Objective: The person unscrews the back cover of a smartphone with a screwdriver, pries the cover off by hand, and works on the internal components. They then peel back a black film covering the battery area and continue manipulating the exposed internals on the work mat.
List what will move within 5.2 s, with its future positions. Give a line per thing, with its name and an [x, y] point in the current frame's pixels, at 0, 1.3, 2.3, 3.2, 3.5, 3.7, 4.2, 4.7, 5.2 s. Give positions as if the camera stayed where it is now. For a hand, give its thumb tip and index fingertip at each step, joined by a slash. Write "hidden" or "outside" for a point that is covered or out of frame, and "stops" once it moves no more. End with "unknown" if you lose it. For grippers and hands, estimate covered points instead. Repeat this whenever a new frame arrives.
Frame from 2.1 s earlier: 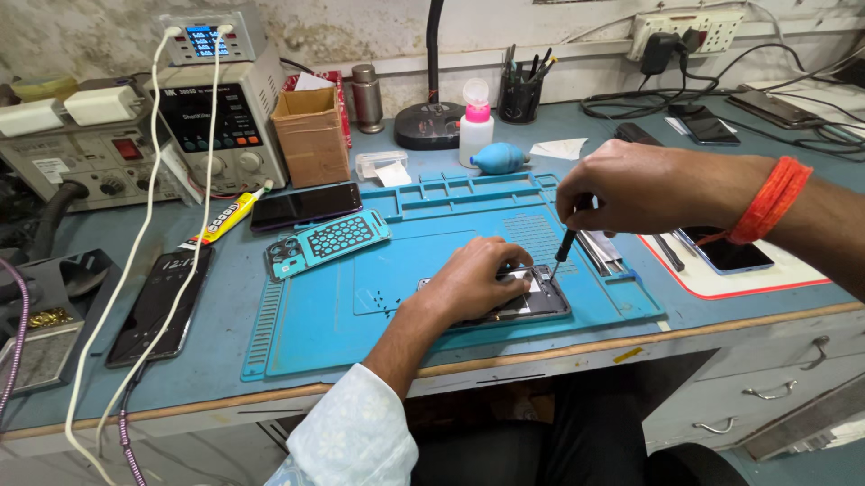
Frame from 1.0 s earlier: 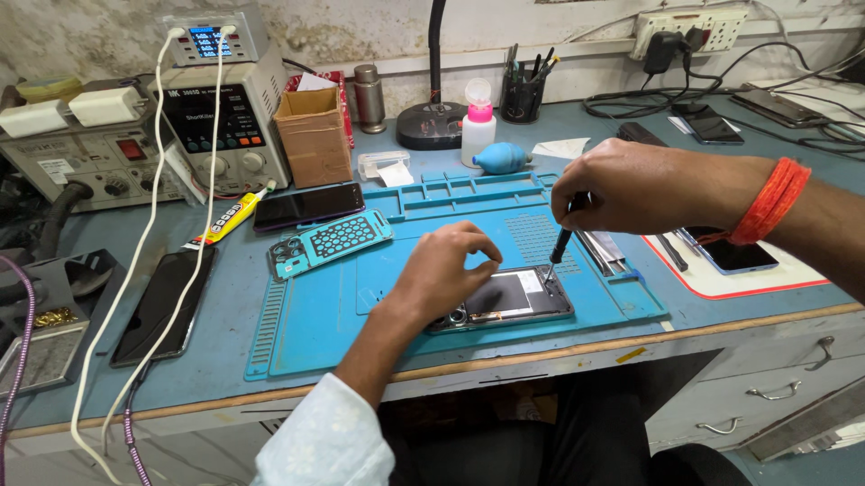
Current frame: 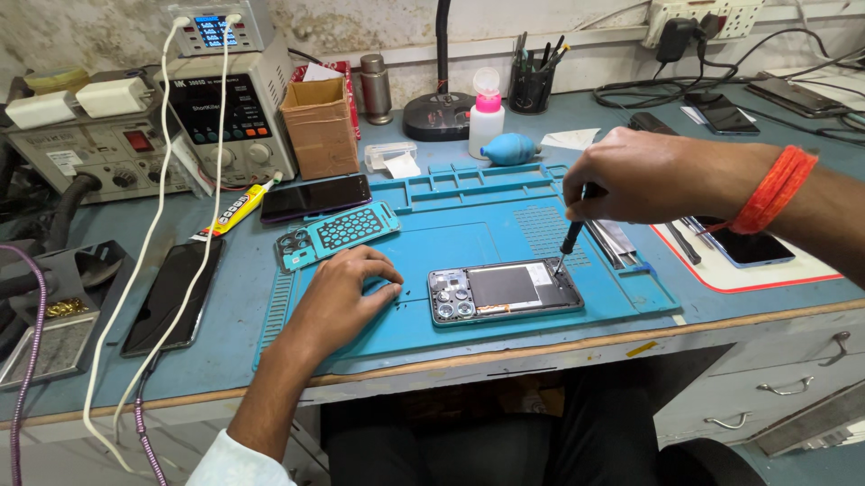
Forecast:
black precision screwdriver: [574, 231] [571, 233] [568, 230] [575, 226] [600, 209] [599, 217] [609, 221] [633, 224] [626, 232]
left hand: [395, 293]/[396, 285] [490, 293]/[489, 275] [543, 282]/[542, 262] [544, 280]/[550, 268] [543, 290]/[552, 276] [546, 291]/[558, 279] [545, 279]/[543, 281] [546, 284]/[543, 283] [554, 289]/[545, 280]
right hand: [561, 220]/[566, 210] [562, 216]/[608, 214] [559, 226]/[557, 225] [578, 215]/[578, 206] [614, 202]/[612, 188] [623, 218]/[623, 209] [630, 224]/[626, 220] [651, 212]/[653, 213] [641, 220]/[642, 218]

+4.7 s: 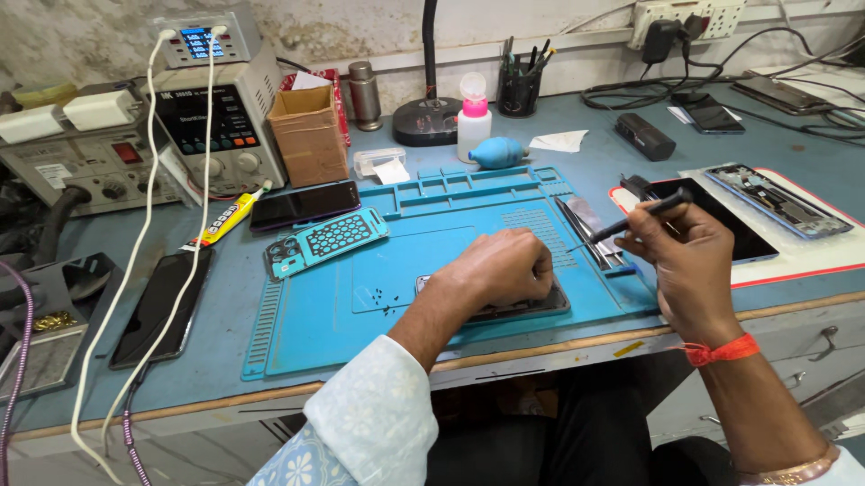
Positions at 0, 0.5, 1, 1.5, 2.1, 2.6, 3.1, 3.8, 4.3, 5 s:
left hand: [537, 286]/[535, 285] [546, 290]/[536, 281] [538, 283]/[532, 271] [544, 271]/[534, 251] [377, 306]/[371, 296] [371, 295]/[371, 287] [420, 328]/[404, 253] [438, 334]/[427, 246] stops
right hand: [638, 211]/[640, 213] [629, 220]/[630, 218] [632, 223]/[630, 220] [632, 223]/[631, 220] [633, 226]/[634, 223] [635, 228]/[636, 223] [635, 228]/[635, 223] [637, 227]/[637, 222] [638, 228]/[638, 223] [643, 225]/[642, 222]

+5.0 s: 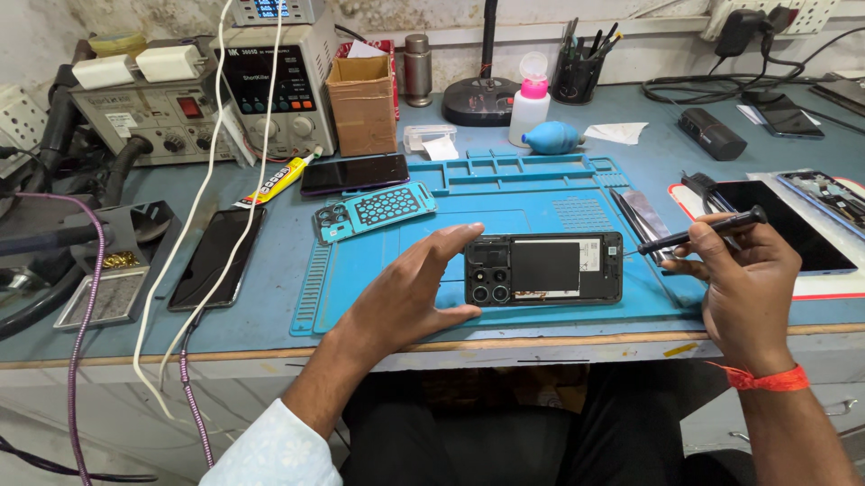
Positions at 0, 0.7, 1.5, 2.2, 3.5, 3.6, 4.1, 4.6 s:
black precision screwdriver: [683, 238] [686, 236] [687, 236] [732, 221] [475, 231] [476, 234] [486, 230] [471, 228]
left hand: [478, 316]/[475, 227] [482, 319]/[476, 226] [482, 320]/[472, 238] [481, 316]/[473, 238] [475, 289]/[462, 214] [470, 276]/[462, 202] [475, 258]/[451, 210] [494, 270]/[459, 181]
right hand: [699, 227]/[698, 224] [702, 226]/[697, 228] [702, 225]/[701, 228] [748, 212]/[747, 210] [469, 243]/[455, 182] [470, 243]/[456, 179] [474, 240]/[468, 178] [457, 242]/[445, 185]

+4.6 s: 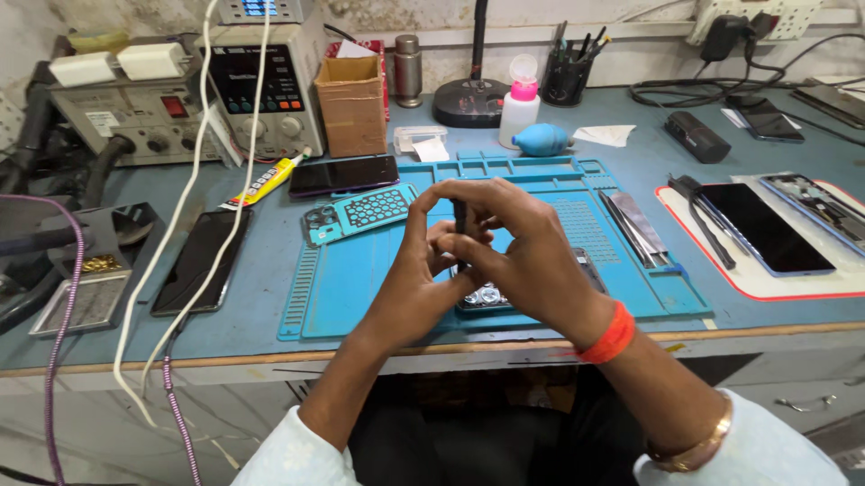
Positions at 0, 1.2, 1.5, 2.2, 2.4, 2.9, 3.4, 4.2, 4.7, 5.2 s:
left hand: [484, 272]/[449, 183] [479, 275]/[452, 186] [490, 283]/[452, 186] [481, 277]/[463, 203] [488, 281]/[463, 192] [468, 273]/[460, 203] [474, 275]/[460, 204] [446, 292]/[439, 232] [454, 318]/[457, 272] [454, 316]/[455, 273]
right hand: [447, 244]/[435, 186] [468, 245]/[453, 177] [458, 244]/[453, 173] [451, 255]/[449, 171] [464, 250]/[452, 172] [469, 252]/[452, 176] [462, 261]/[452, 176] [468, 252]/[457, 173] [470, 253]/[464, 173] [469, 249]/[463, 169]

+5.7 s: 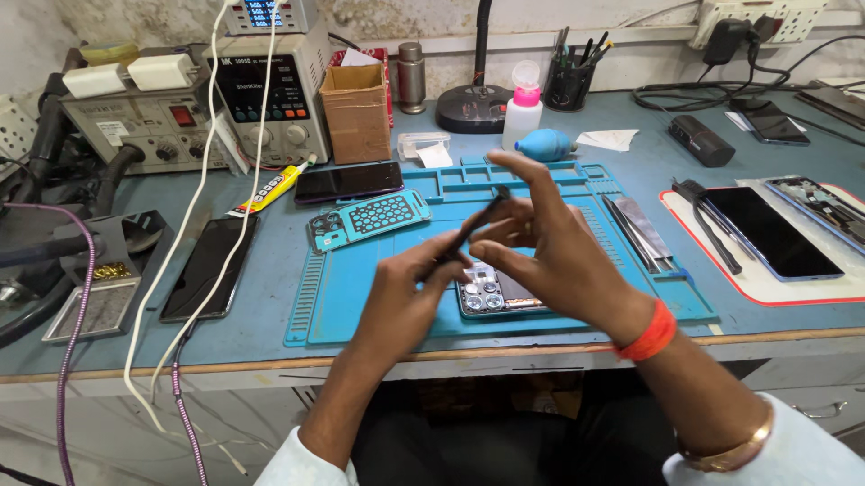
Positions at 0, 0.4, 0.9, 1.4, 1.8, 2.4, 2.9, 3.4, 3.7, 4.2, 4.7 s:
black precision screwdriver: [464, 234] [399, 221] [400, 219] [397, 216] [396, 217] [395, 217] [397, 217] [395, 220] [395, 219] [402, 219] [402, 220]
smartphone with exposed internals: [530, 285] [541, 283] [522, 236] [500, 244] [497, 243] [506, 246] [516, 241] [532, 265] [530, 269] stops
left hand: [461, 269]/[468, 228] [413, 250]/[416, 234] stops
right hand: [480, 253]/[495, 162] [529, 325]/[504, 254] [533, 239]/[515, 207] [523, 256]/[471, 242] [524, 253]/[473, 238] [531, 255]/[491, 239] [534, 255]/[509, 234] [525, 255]/[503, 237] [533, 272]/[499, 239] [581, 239]/[566, 218] [589, 261]/[584, 251]

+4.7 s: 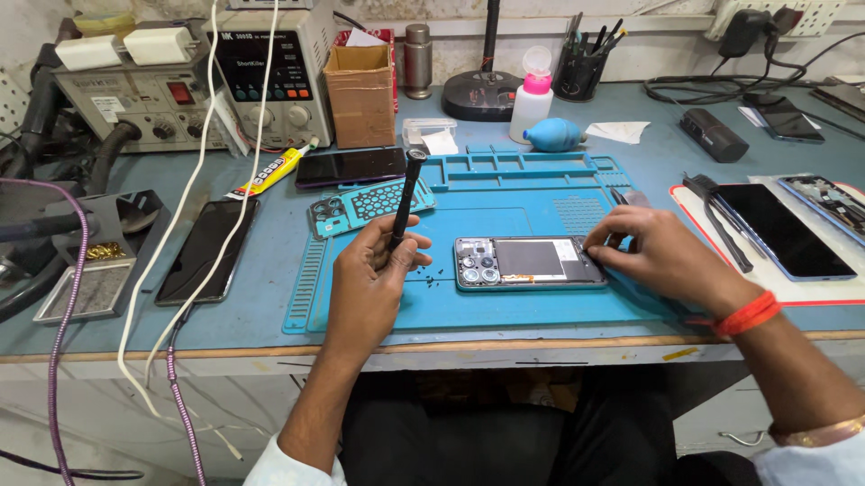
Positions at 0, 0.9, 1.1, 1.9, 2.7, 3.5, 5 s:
black precision screwdriver: [406, 208] [405, 206] [406, 205] [624, 175] [612, 193] [603, 190] [620, 185]
left hand: [415, 242]/[416, 223] [415, 240]/[417, 223] [414, 240]/[416, 222] [576, 233]/[594, 206] [562, 254]/[570, 236] [564, 256]/[570, 237] [567, 260]/[576, 250]
right hand: [593, 255]/[589, 245] [585, 258]/[582, 252] [586, 257]/[572, 241] [615, 193]/[647, 131] [601, 212]/[639, 133] [590, 208]/[615, 133] [619, 198]/[647, 118]

